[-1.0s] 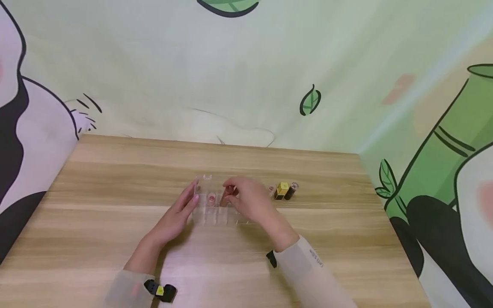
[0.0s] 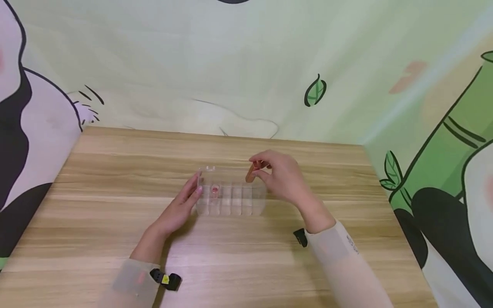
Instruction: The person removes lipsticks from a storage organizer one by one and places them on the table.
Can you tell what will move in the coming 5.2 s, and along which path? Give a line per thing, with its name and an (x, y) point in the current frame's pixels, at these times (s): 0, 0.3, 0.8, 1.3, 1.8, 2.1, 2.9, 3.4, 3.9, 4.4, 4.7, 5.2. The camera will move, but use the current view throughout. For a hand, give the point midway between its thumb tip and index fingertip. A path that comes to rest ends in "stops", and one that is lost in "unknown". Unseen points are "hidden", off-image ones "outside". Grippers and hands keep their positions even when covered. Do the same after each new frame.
reddish-brown lipstick tube: (253, 171) (260, 170) (272, 167) (284, 164) (299, 162) (305, 164) (313, 169) (310, 176) (307, 179) stops
right hand: (249, 166) (255, 165) (266, 162) (278, 160) (292, 158) (298, 158) (305, 165) (302, 172) (299, 174) stops

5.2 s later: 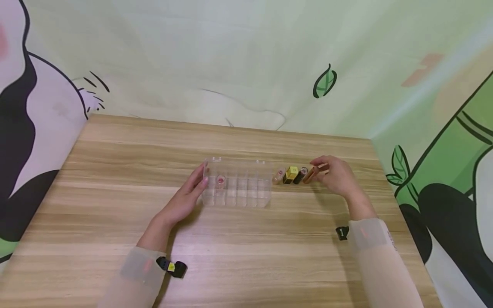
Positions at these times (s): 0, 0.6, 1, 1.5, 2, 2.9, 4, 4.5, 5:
right hand: (305, 168) (301, 164) (294, 166) (273, 170) (254, 173) (223, 178) (217, 178) stops

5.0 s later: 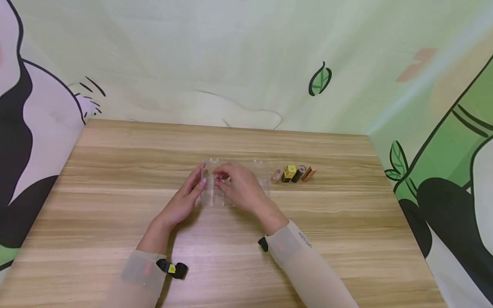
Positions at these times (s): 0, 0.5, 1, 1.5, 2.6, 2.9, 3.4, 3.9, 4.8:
clear lipstick with pink-red end: (218, 181) (219, 178) (219, 177) (220, 175) (254, 163) (265, 161) (278, 166) (283, 171) (280, 184)
right hand: (215, 177) (215, 174) (216, 172) (216, 171) (249, 159) (259, 157) (271, 160) (276, 166) (275, 179)

